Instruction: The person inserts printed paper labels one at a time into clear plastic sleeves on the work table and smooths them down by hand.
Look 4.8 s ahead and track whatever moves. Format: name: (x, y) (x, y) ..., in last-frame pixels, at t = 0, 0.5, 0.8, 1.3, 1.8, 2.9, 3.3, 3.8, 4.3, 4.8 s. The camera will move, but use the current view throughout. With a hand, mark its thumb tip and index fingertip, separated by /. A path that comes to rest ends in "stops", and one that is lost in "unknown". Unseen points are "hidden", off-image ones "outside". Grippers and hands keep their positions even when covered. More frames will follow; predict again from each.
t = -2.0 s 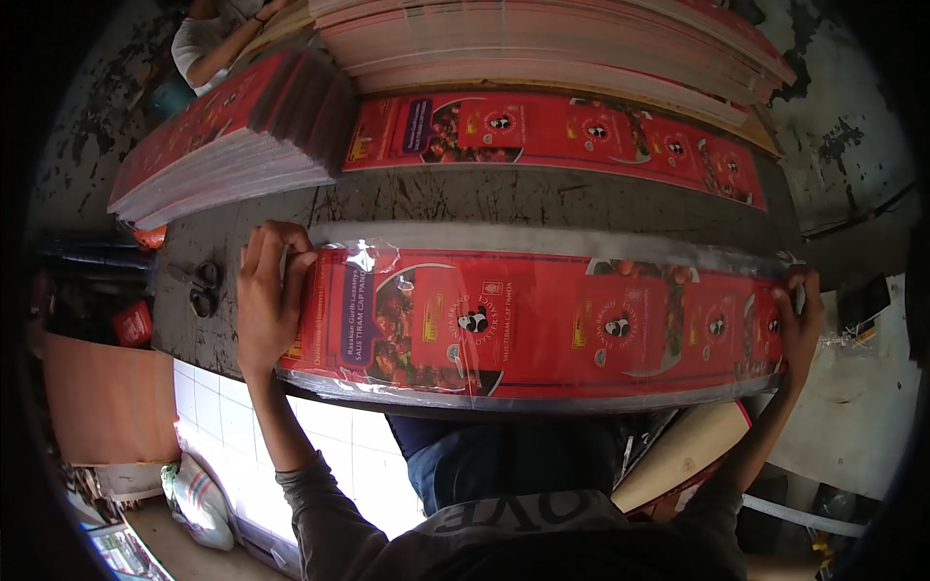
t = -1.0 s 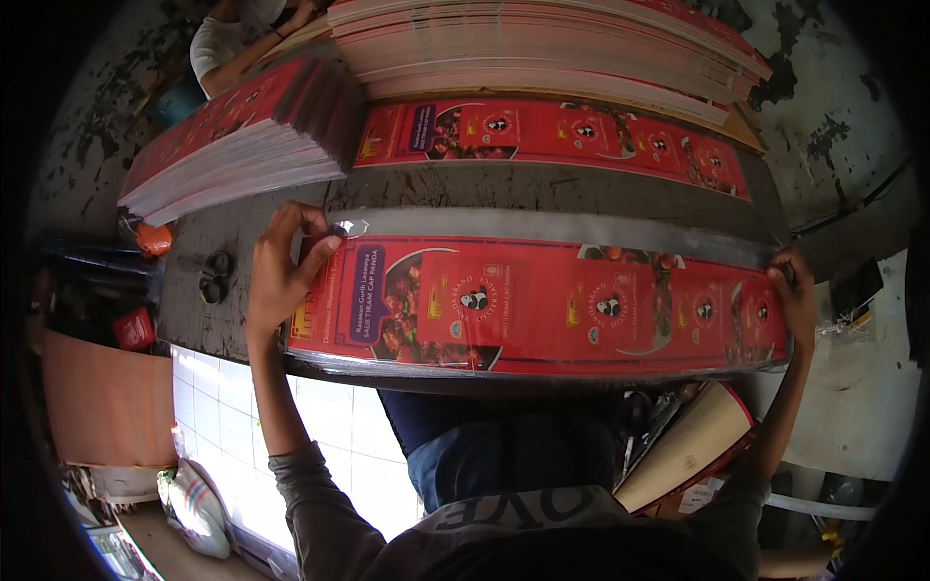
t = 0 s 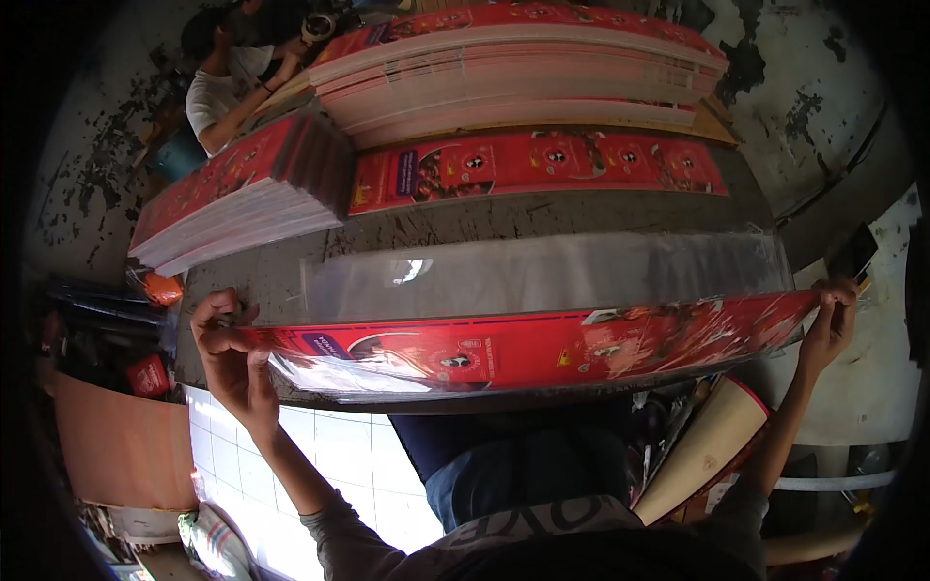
red printed label in clear sleeve: (535, 350) (530, 364) (534, 400) (558, 350) (525, 165) stops
red printed paper label: (523, 15) (523, 15) (523, 15) (523, 15) (523, 15) (523, 15) (523, 15) (502, 15) (502, 20) (501, 29)
clear plastic sleeve: (545, 277) (545, 277) (545, 277) (545, 277) (545, 277) (545, 277) (545, 277) (545, 277) (541, 305) (542, 307)
left hand: (263, 339)/(239, 333) (235, 398)/(261, 348) (237, 417)/(301, 390) (285, 375)/(324, 341) (287, 140)/(258, 96) (393, 306)/(374, 235) (384, 327)/(347, 252) (379, 312)/(344, 256) (354, 301)/(336, 281) (338, 302)/(338, 287)
right hand: (826, 292)/(823, 294) (823, 325)/(812, 293) (817, 349)/(801, 311) (801, 309)/(798, 280) (769, 148)/(765, 146) (698, 175)/(739, 107) (622, 166)/(632, 91) (594, 47)/(589, 4) (598, 34)/(601, 18) (588, 47)/(575, 14)

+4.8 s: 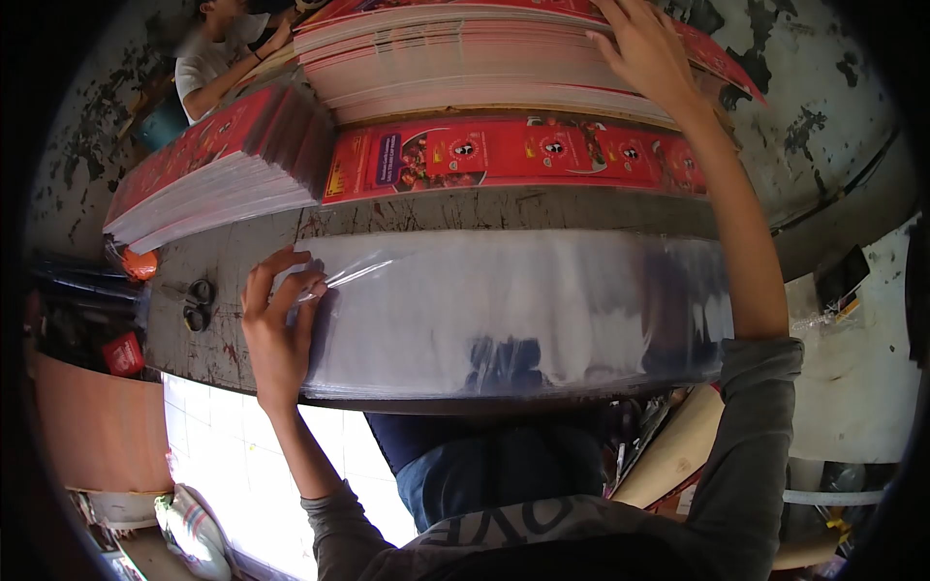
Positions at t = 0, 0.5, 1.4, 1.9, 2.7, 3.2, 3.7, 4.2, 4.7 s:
red printed paper label: (509, 3) (546, 81) (531, 337) (526, 338) (529, 338) (527, 335) (529, 336) (531, 356) (609, 271)
clear plastic sleeve: (530, 312) (530, 315) (512, 257) (516, 253) (518, 251) (515, 250) (519, 249) (491, 264) (503, 344)
left hand: (308, 289)/(308, 273) (294, 289)/(312, 251) (310, 295)/(334, 255) (308, 291)/(326, 251) (314, 285)/(319, 247) (310, 291)/(317, 249) (312, 295)/(312, 254) (305, 295)/(301, 280) (290, 292)/(290, 269)
right hand: (599, 33)/outside (695, 155)/(655, 96) (408, 494)/(420, 366) (363, 462)/(346, 352) (369, 431)/(341, 352) (368, 414)/(342, 358) (371, 411)/(341, 361) (601, 367)/(621, 259) (666, 310)/(714, 259)

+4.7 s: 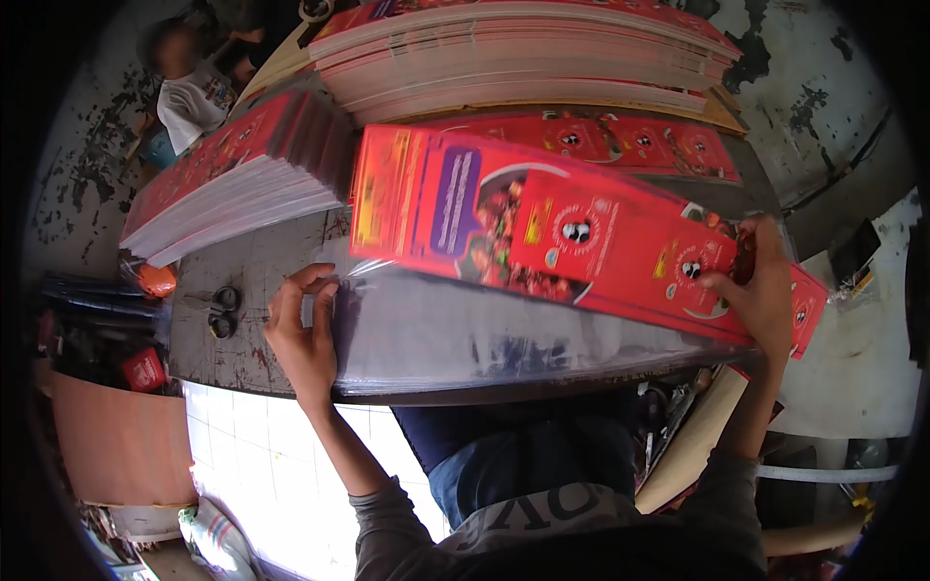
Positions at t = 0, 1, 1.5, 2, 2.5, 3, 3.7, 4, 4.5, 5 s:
red printed paper label: (636, 251) (357, 126) (337, 162) (562, 177) (564, 204) (574, 209) (577, 208) (579, 209) (586, 212) (588, 211)
clear plastic sleeve: (538, 331) (560, 299) (555, 310) (546, 299) (535, 320) stops
left hand: (322, 291)/(321, 268) (338, 278)/(335, 287) (324, 276)/(331, 286) (311, 243)/(308, 245) (313, 263)/(322, 234) (316, 269)/(326, 229) (319, 269)/(327, 227) stops
right hand: (691, 289)/(732, 236) (287, 93)/(350, 50) (264, 145)/(322, 98) (633, 176)/(654, 143) (639, 190)/(657, 162) (649, 196)/(666, 162) (650, 199)/(670, 161) (654, 202)/(673, 158) stops

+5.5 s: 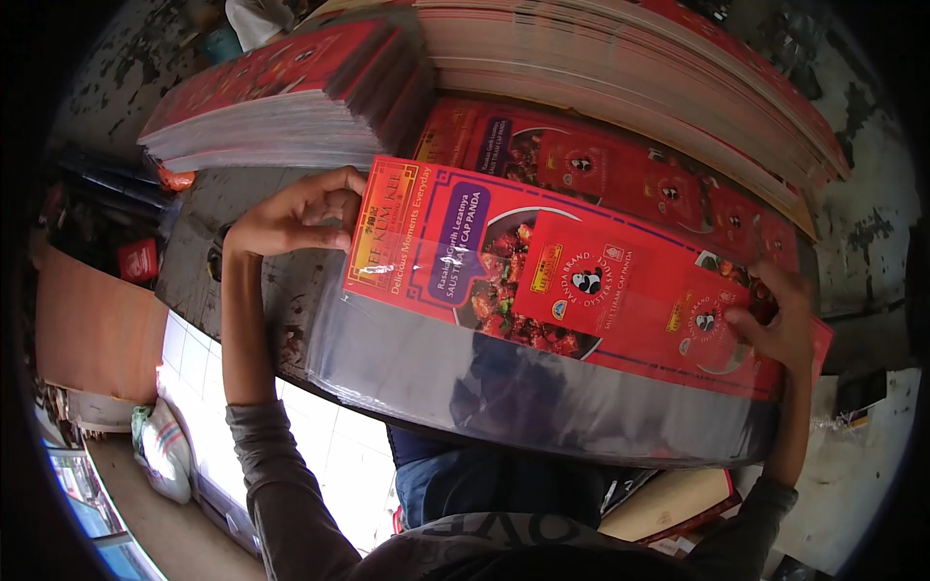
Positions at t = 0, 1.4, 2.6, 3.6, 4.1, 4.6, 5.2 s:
red printed paper label: (650, 301) (630, 296) (629, 288) (653, 309) (642, 299) stops
clear plastic sleeve: (559, 369) (588, 385) (588, 385) (618, 385) (611, 386) (606, 381) (605, 377)
right hand: (721, 321)/(751, 281) (708, 308)/(723, 289) (710, 301)/(717, 273) (670, 422)/(724, 313) (774, 372)/(790, 320) (790, 357)/(807, 315) (791, 357)/(812, 318)

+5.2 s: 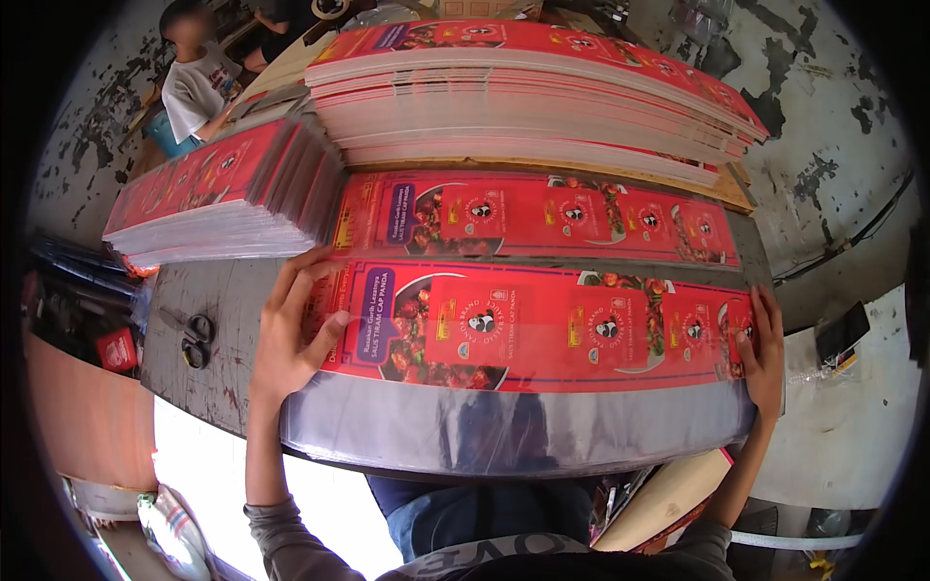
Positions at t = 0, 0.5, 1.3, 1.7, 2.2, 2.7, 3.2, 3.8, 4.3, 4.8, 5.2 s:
left hand: (346, 317)/(338, 267) (339, 309)/(335, 267) (335, 304)/(337, 273) stops

